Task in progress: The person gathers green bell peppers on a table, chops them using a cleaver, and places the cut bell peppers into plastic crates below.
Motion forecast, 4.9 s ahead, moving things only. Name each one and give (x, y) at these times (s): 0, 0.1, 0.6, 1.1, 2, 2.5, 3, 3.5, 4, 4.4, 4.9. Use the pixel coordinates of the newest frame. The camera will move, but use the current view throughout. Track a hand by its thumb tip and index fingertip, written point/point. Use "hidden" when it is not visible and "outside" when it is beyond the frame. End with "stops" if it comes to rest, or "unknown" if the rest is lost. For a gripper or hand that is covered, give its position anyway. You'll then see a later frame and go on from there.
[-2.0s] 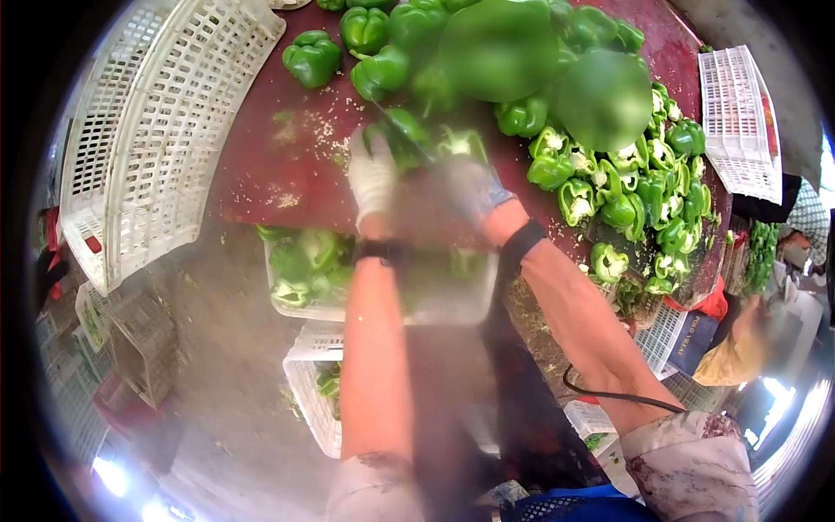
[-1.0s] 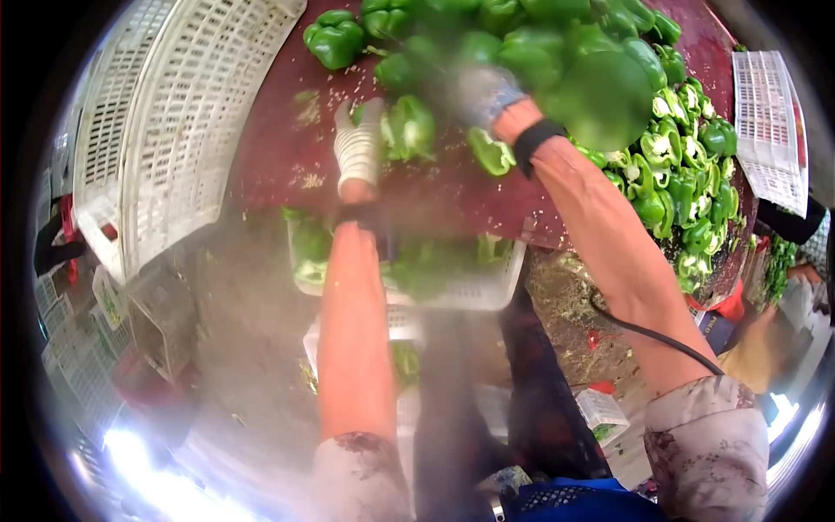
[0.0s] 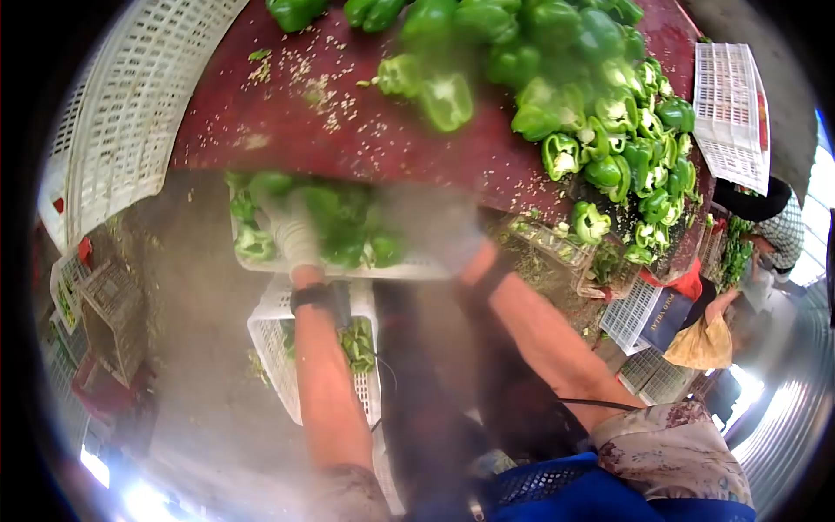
cleaver: hidden hidden hidden (497, 118) hidden hidden (532, 152) (529, 138) (456, 174) (418, 145) (437, 136)
green bell pepper: (428, 26) (428, 26) (428, 26) (400, 101) (324, 141) (333, 127) hidden hidden hidden hidden hidden
left hand: (298, 185)/(258, 183) (309, 176)/(267, 176) (459, 7)/outside (437, 80)/(409, 65) (421, 116)/(382, 99) (441, 125)/(406, 103) (408, 269)/(399, 259) (384, 283)/(378, 278) (374, 285)/(360, 289) (328, 246)/(288, 244) (321, 229)/(264, 227)
right hand: (408, 193)/(410, 197) (458, 145)/(458, 150) (514, 187)/(513, 175) (492, 133)/(489, 130) (614, 171)/(614, 164) (601, 171)/(602, 170) (550, 171)/(552, 165) (549, 164)/(555, 160) (486, 200)/(493, 202) (430, 163)/(425, 141) (385, 225)/(379, 214)

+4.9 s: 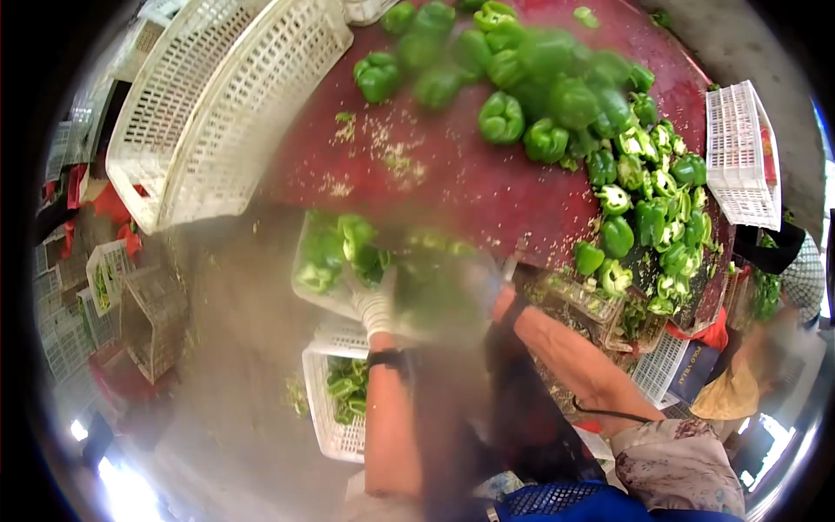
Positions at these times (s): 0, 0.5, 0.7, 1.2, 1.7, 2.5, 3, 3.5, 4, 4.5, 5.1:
cleaver: (490, 202) (500, 198) (498, 202) (466, 161) (435, 176) (483, 183) (511, 188) (474, 110) (466, 160) (476, 215) (520, 203)
green bell pepper: (377, 76) (377, 76) (386, 86) (437, 167) (428, 172) (360, 240) hidden hidden hidden hidden hidden
green bell pepper: (436, 86) (436, 86) (436, 86) (436, 86) (436, 86) (436, 86) (448, 90) (462, 119) (445, 139) (360, 204) (426, 167)
left hand: (396, 267)/(345, 260) (395, 65)/(371, 52) (407, 80)/(383, 64) (419, 166)/(396, 153) (442, 178)/(420, 163) (343, 262)/(332, 255) (453, 74)/(443, 63) (450, 111)/(441, 104) (453, 133)/(433, 130) (373, 241)/(357, 237) (459, 188)/(437, 161)
right hand: (446, 271)/(441, 262) (527, 219)/(533, 213) (524, 234)/(529, 221) (479, 185)/(481, 180) (451, 206)/(456, 203) (494, 203)/(492, 195) (520, 219)/(523, 209) (493, 148)/(496, 151) (472, 187)/(478, 187) (495, 251)/(502, 250) (517, 212)/(516, 209)

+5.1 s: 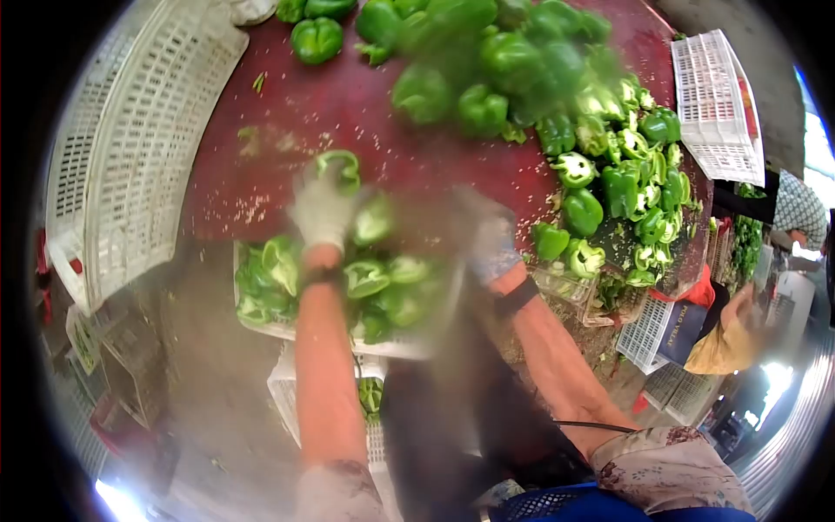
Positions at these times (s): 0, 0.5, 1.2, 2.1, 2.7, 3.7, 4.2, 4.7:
cleaver: (450, 198) hidden hidden (491, 171) (467, 184) (480, 216) (484, 222) (486, 231)
green bell pepper: (423, 94) (429, 94) (415, 125) (428, 133) (407, 155) (422, 188) (435, 202) (448, 219)
left hand: (373, 192)/(344, 164) (427, 70)/(415, 72) (409, 96)/(406, 91) (414, 116)/(413, 103) (403, 120)/(395, 135) (426, 194)/(405, 156) (432, 230)/(425, 170) (470, 235)/(443, 183)
right hand: (447, 210)/(447, 207) (444, 149)/(451, 149) (464, 164)/(468, 168) (498, 207)/(504, 204) (485, 223)/(485, 221) (499, 260)/(497, 261) (504, 263)/(503, 259) (506, 268)/(504, 255)

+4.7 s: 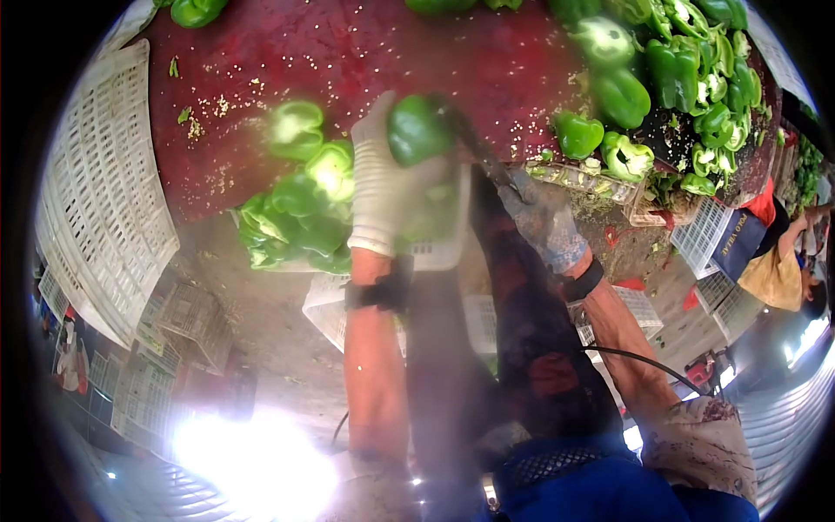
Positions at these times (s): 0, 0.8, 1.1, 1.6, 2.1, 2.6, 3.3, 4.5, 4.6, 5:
cleaver: (470, 141) (442, 256) (382, 312) (386, 293) (486, 113) (422, 96) (439, 88) (492, 117) (489, 117) (514, 83)
green bell pepper: (420, 129) (378, 137) (383, 137) (385, 140) (408, 107) (415, 102) (405, 113) (411, 104) (415, 106) (408, 102)
left hand: (439, 158)/(388, 95) (311, 184)/(346, 136) (321, 212)/(345, 162) (344, 216)/(340, 182) (398, 100)/(354, 110) (388, 91)/(359, 93) (363, 110)/(355, 100) (393, 143)/(364, 103) (392, 133)/(368, 101) (377, 112)/(369, 94)
right hand: (503, 190)/(500, 171) (543, 225)/(513, 198) (503, 237)/(471, 210) (503, 219)/(451, 206) (513, 167)/(505, 144) (499, 179)/(498, 165) (478, 139)/(482, 135) (505, 169)/(517, 153) (501, 169)/(515, 151) (517, 143)/(520, 127)

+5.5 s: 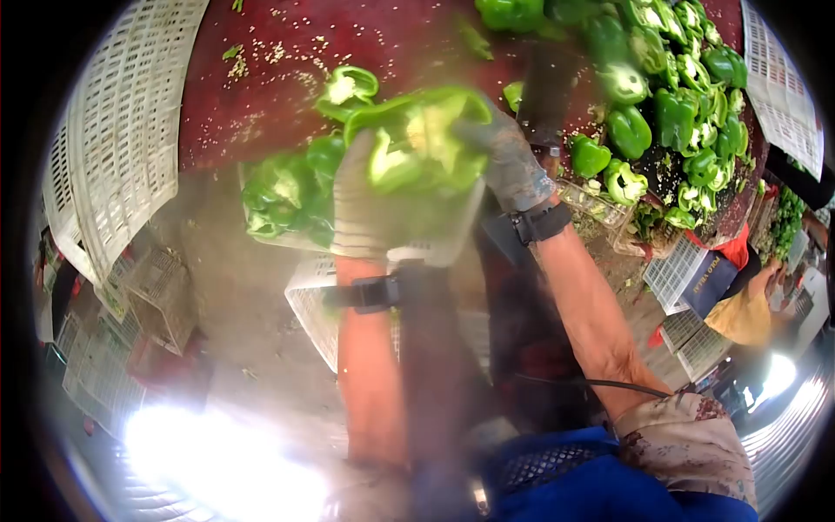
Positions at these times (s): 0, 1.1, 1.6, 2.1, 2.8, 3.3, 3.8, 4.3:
cleaver: (545, 89) (564, 90) (593, 112) (619, 118) (652, 128) (621, 97) (534, 96) (550, 114)
green bell pepper: (420, 141) (497, 118) (497, 118) hidden hidden hidden hidden hidden
green bell pepper: hidden outside (408, 11) (450, 19) (565, 91) (518, 22) (514, 40) (515, 45)
left hand: (372, 133)/(387, 126) outside outside (480, 36)/outside (565, 92)/(558, 78) (548, 1)/outside (502, 9)/outside outside
right hand: (454, 121)/(443, 95) (556, 148)/(554, 131) (565, 158)/(575, 136) (513, 165)/(506, 155) (623, 182)/(627, 167) (604, 139)/(606, 144) (518, 121)/(522, 118) (516, 112)/(517, 107)

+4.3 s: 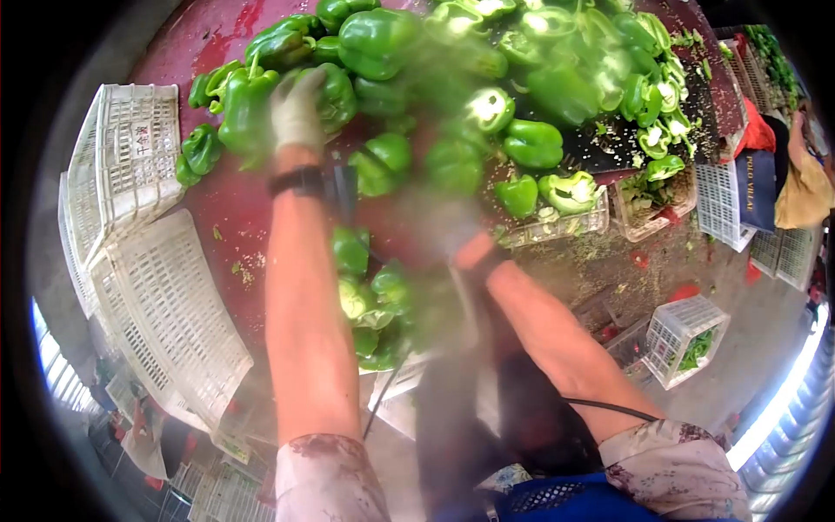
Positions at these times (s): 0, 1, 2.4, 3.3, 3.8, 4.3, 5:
cleaver: (427, 211) (441, 259) (482, 233) (471, 249) (465, 258) (444, 254) (407, 249)
green bell pepper: (324, 98) (437, 208) hidden hidden hidden hidden hidden
green bell pepper: hidden hidden (391, 95) (367, 174) (427, 158) (427, 158) hidden
green bell pepper: hidden hidden hidden (321, 61) (381, 72) (267, 160) (383, 234)
left hand: (324, 66)/(300, 72) (408, 237)/(394, 227) (408, 100)/(357, 74) (372, 205)/(334, 172) (396, 56)/(339, 57) (239, 160)/(250, 149) (368, 231)/(348, 224)
right hand: (423, 212)/(424, 206) (464, 274)/(469, 267) (505, 251)/(492, 232) (403, 206)/(408, 205) (503, 276)/(485, 256) (458, 248)/(452, 235) (424, 268)/(436, 259)

